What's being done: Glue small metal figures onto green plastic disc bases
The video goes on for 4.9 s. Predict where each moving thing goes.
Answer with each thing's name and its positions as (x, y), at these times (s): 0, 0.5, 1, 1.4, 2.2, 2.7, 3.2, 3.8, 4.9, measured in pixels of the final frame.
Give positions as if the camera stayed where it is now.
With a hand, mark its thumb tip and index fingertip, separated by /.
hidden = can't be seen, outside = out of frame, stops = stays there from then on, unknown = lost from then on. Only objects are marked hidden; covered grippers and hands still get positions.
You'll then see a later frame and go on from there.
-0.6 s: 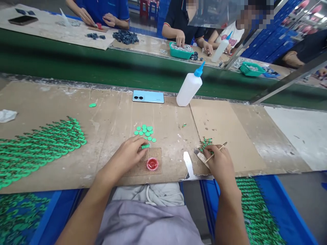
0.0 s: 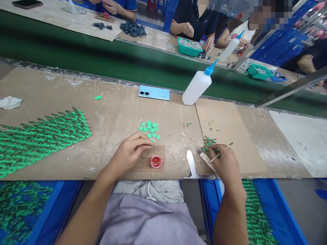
thin wooden glue stick: (221, 152) (220, 154) (189, 151) (189, 153) (184, 155) (183, 158) (171, 200) (175, 202) (178, 190)
green plastic disc base: (150, 144) (135, 167) (135, 156) (141, 162) (139, 170) (141, 170) hidden hidden hidden
craft knife with pale wrapped handle: (206, 159) (206, 159) (206, 159) (206, 159) (206, 159) (206, 159) (206, 159) (209, 161) (196, 188)
left hand: (148, 146)/(154, 148) (135, 166)/(132, 166) (138, 161)/(136, 161) (146, 162)/(145, 159) (147, 170)/(142, 169) (147, 172)/(150, 165) (159, 173)/(166, 186) (183, 185)/(182, 193) (184, 186)/(184, 197)
right hand: (209, 148)/(208, 150) (204, 149)/(205, 150) (189, 148)/(187, 146) (190, 146)/(184, 150) (181, 153)/(175, 158) (182, 156)/(176, 162) (166, 201)/(154, 198) (205, 161)/(208, 157) (191, 188)/(191, 187)

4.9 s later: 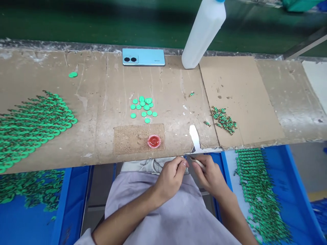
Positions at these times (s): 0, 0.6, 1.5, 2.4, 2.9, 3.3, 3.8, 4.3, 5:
thin wooden glue stick: (180, 165) hidden hidden (191, 173) (189, 171) (187, 170) (187, 167) hidden hidden
craft knife with pale wrapped handle: (198, 163) (204, 171) (210, 171) (210, 177) (215, 175) (204, 170) (201, 170) (212, 171) (208, 168)
left hand: (186, 161)/(187, 171) (193, 166)/(190, 178) (203, 180)/(198, 191) (197, 174)/(196, 184) (195, 168)/(200, 169) (192, 169)/(195, 179) (189, 166)/(189, 179) (191, 165)/(192, 175) (190, 166)/(191, 178)
right hand: (194, 163)/(194, 161) (199, 168)/(194, 167) (204, 168)/(200, 165) (204, 173)/(198, 169) (210, 175)/(203, 169) (200, 166)/(197, 161) (195, 169)/(192, 164) (203, 166)/(198, 162) (198, 163)/(194, 160)

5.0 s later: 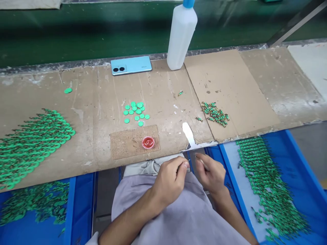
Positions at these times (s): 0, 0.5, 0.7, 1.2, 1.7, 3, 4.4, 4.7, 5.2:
craft knife with pale wrapped handle: (201, 162) (195, 161) (194, 165) (197, 160) (193, 159) (193, 162) (195, 165) (195, 166) (198, 160)
left hand: (185, 162)/(187, 174) (184, 161)/(184, 173) (185, 162)/(187, 172) (183, 161)/(185, 172) (181, 162)/(184, 173) (181, 162)/(184, 170) (185, 155)/(184, 169) (184, 156)/(184, 168) (181, 159)/(183, 169)
right hand: (194, 160)/(189, 157) (192, 160)/(187, 158) (192, 161)/(188, 160) (191, 159)/(187, 157) (190, 160)/(185, 158) (190, 159)/(186, 159) (191, 164)/(186, 164) (191, 163)/(187, 163) (192, 159)/(187, 158)

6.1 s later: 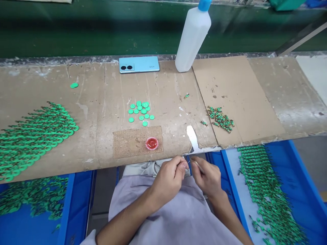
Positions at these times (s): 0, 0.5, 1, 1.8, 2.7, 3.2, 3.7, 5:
left hand: (185, 163)/(186, 172) (185, 162)/(186, 168) (184, 162)/(185, 169) (183, 163)/(184, 169) (179, 163)/(182, 165) (179, 163)/(182, 167) (181, 162)/(181, 168) (183, 159)/(184, 168)

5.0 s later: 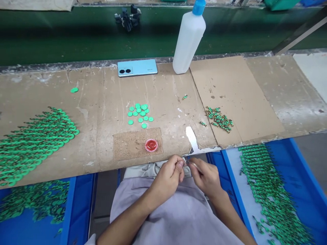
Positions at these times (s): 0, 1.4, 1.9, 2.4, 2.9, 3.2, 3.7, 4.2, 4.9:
thin wooden glue stick: hidden (168, 187) (166, 189) (168, 187) (147, 193) (140, 195) (160, 192) (179, 192) (190, 148)
green plastic disc base: hidden hidden hidden (167, 178) (143, 180) (125, 181) (128, 180) (132, 179) hidden
craft knife with pale wrapped handle: (196, 165) (205, 144) (186, 138) (180, 144) stops
left hand: (183, 160)/(184, 169) (183, 158)/(182, 168) (179, 163)/(182, 167) (177, 167)/(183, 164) (152, 170)/(156, 167) (132, 163)/(125, 163) (138, 168)/(143, 170) (148, 176)/(149, 176) (128, 167)/(127, 169)
right hand: (192, 163)/(188, 162) (203, 146)/(200, 139) (198, 139)/(194, 128) (205, 134)/(199, 132) (192, 143)/(193, 132) (167, 178)/(166, 187) (156, 199)/(147, 195) (156, 193)/(152, 189) (169, 148)/(169, 148)

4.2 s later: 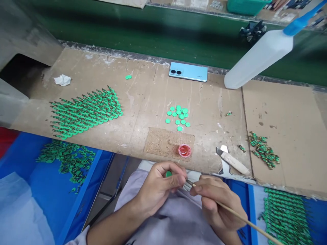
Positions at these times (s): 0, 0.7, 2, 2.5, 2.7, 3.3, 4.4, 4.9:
thin wooden glue stick: (232, 212) (243, 169) (226, 152) (208, 147) (206, 147) (218, 151) (209, 175) (209, 175)
green plastic disc base: (168, 174) hidden (164, 156) (166, 152) (167, 156) (168, 156) (173, 162) (174, 163)
left hand: (191, 179)/(184, 179) (168, 162)/(162, 162) (174, 158)/(165, 155) (171, 154)/(171, 148) (173, 157)/(169, 154) (173, 158)/(172, 154) (179, 166)/(174, 162) (179, 166)/(174, 162)
right hand: (202, 200)/(192, 193) (213, 159)/(211, 158) (206, 149)/(202, 153) (193, 144)/(192, 153) (192, 144)/(190, 153) (200, 147)/(196, 152) (191, 170)/(183, 173) (190, 168)/(182, 172)

